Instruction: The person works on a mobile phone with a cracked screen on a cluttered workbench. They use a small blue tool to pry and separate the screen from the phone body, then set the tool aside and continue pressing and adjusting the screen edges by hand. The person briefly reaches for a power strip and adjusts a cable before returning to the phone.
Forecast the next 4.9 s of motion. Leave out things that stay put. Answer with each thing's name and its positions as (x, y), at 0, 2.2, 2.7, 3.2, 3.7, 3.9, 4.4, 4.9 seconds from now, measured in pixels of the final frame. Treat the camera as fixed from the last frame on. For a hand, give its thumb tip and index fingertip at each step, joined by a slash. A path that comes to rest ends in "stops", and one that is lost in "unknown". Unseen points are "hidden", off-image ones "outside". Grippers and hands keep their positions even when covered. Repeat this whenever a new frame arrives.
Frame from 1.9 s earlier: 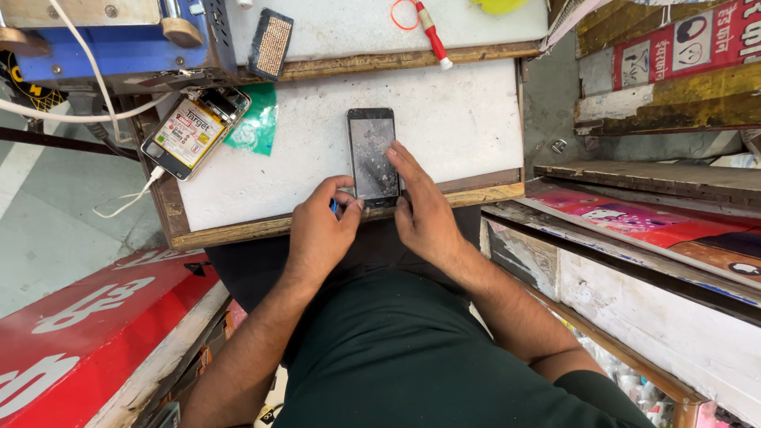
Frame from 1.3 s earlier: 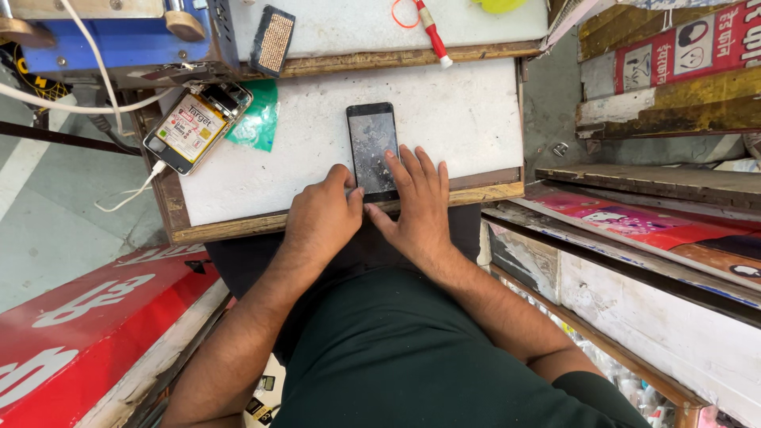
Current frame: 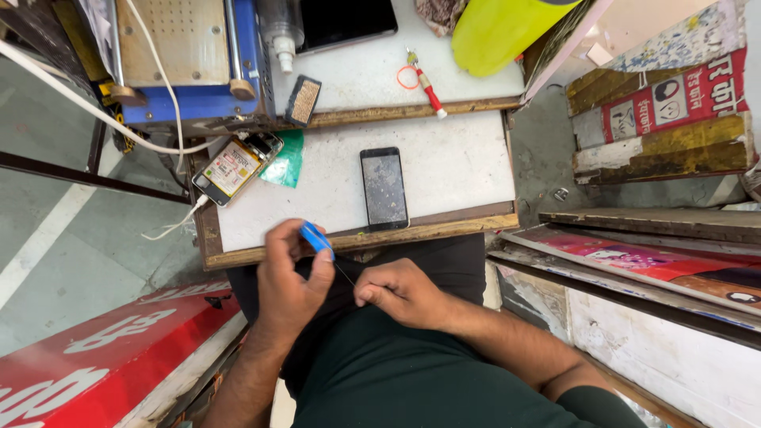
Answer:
left hand: (334, 252)/(308, 222) (323, 7)/outside (367, 211)/(366, 156) (383, 212)/(390, 161) (384, 214)/(389, 161) (386, 215)/(390, 163) (388, 216)/(393, 164) (385, 223)/(396, 172)
right hand: (361, 293)/(363, 300) (364, 238)/(364, 183) (411, 212)/(392, 160) (412, 208)/(415, 153) (411, 209)/(415, 151) (412, 210)/(414, 152) (411, 211)/(412, 156) (413, 211)/(412, 158)

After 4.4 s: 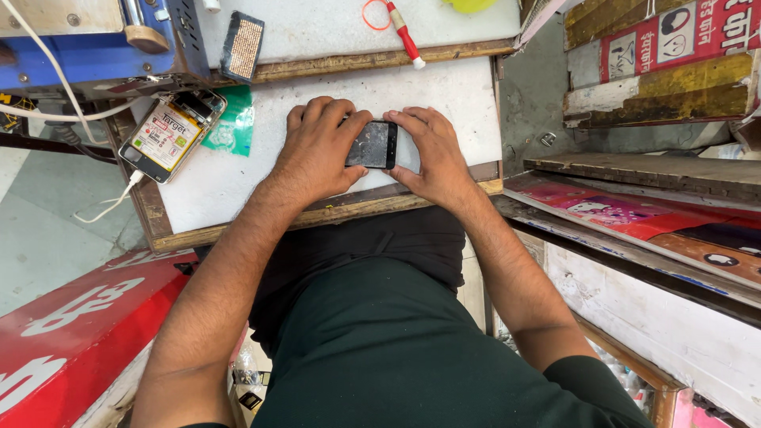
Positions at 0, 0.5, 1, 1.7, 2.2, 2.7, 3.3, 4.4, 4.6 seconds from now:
white phone with shattered display: (365, 144) (362, 139) (357, 141) (349, 142) (353, 138) (357, 148) stops
black-framed front glass panel: (366, 144) (362, 153) (362, 182) (286, 199) (206, 193) (220, 185) (210, 197) stops
left hand: (363, 177)/(367, 117) (360, 185)/(370, 127) (347, 198)/(375, 160) (300, 235)/(288, 163) (204, 193)/(213, 164) (222, 186)/(205, 169) (343, 184)/(342, 122) (339, 174)/(320, 153) (350, 163)/(339, 143)
right hand: (387, 171)/(387, 110) (389, 171)/(387, 112) (389, 171)/(388, 115) (392, 173)/(395, 119) (400, 157)/(403, 113) (404, 162)/(403, 128) (381, 161)/(379, 137) (575, 124)/(601, 111) (577, 142)/(588, 127)

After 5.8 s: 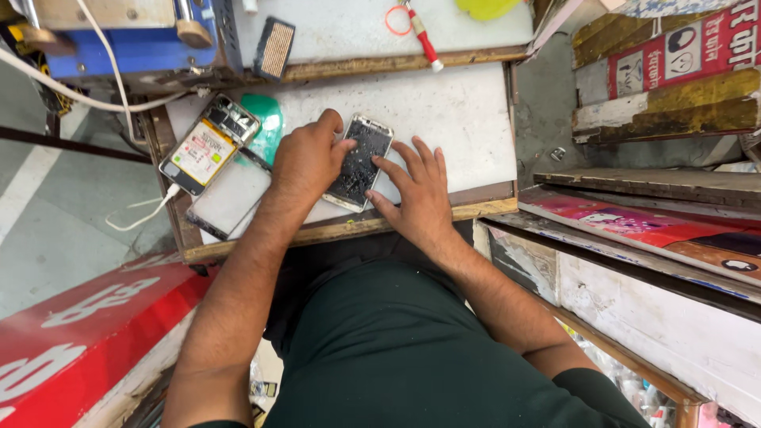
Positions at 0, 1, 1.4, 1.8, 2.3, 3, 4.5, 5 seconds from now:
left hand: (366, 152)/(341, 131) (348, 193)/(319, 180) (352, 198)/(320, 179) (357, 197)/(323, 179) (357, 195)/(321, 179) (356, 197)/(319, 179) (349, 195)/(318, 177) (348, 190)/(320, 176)

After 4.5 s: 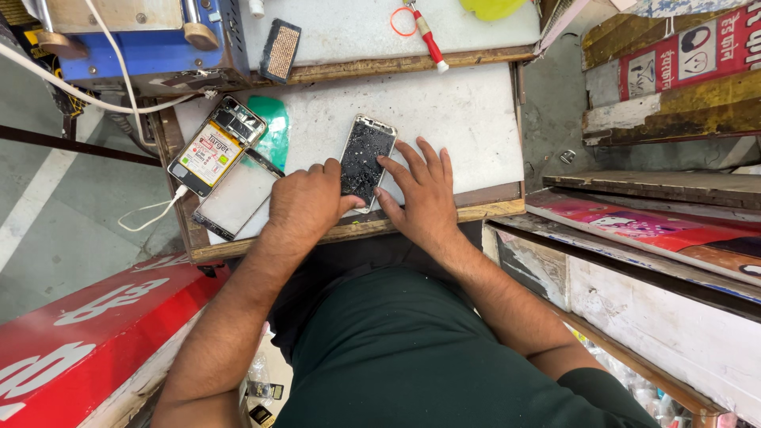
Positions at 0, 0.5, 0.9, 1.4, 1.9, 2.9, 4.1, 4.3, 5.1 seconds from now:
left hand: (355, 197)/(325, 179) (354, 192)/(327, 178) (346, 193)/(324, 180) (341, 185)/(326, 180) (340, 190)/(325, 183) (335, 184)/(327, 183) (349, 184)/(332, 183) (349, 178)/(333, 178) (345, 172)/(330, 178)

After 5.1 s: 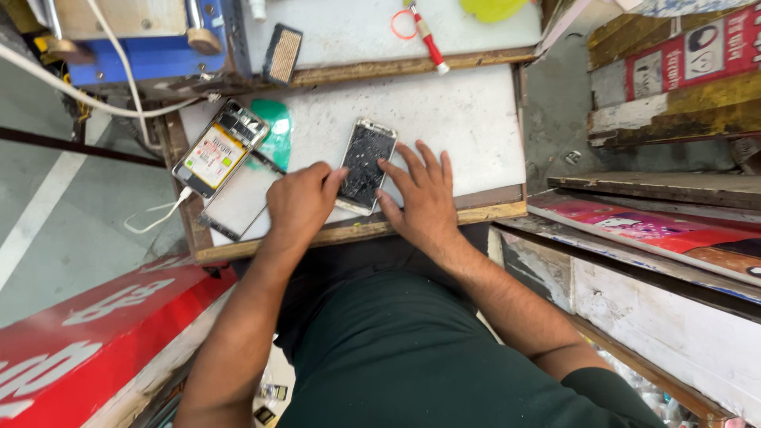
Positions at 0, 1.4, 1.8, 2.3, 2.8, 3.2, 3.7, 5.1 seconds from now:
left hand: (347, 173)/(333, 179) (352, 189)/(331, 190) (354, 189)/(330, 193) (357, 191)/(332, 188) (364, 190)/(332, 186) (369, 200)/(333, 187) (359, 215)/(337, 197) (371, 210)/(344, 202)
right hand: (376, 192)/(379, 157) (378, 194)/(379, 159) (379, 197)/(380, 162) (376, 191)/(377, 153) (379, 192)/(379, 157) (382, 195)/(382, 160) (377, 173)/(370, 130) (378, 189)/(404, 179)

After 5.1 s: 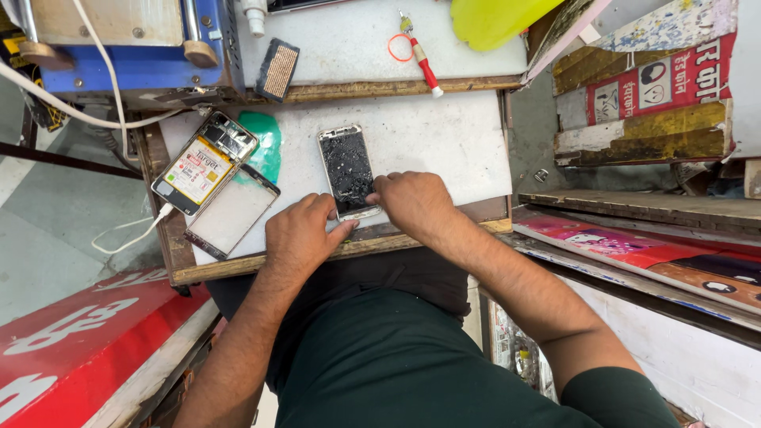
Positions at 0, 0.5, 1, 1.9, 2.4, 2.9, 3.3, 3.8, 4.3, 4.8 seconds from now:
right hand: (363, 205)/(389, 195) (367, 204)/(390, 196) (368, 208)/(391, 196) (369, 207)/(396, 195) (374, 204)/(392, 194) (377, 201)/(391, 193) (382, 197)/(391, 194) (387, 200)/(396, 197) (383, 197)/(394, 195) (379, 200)/(396, 196)

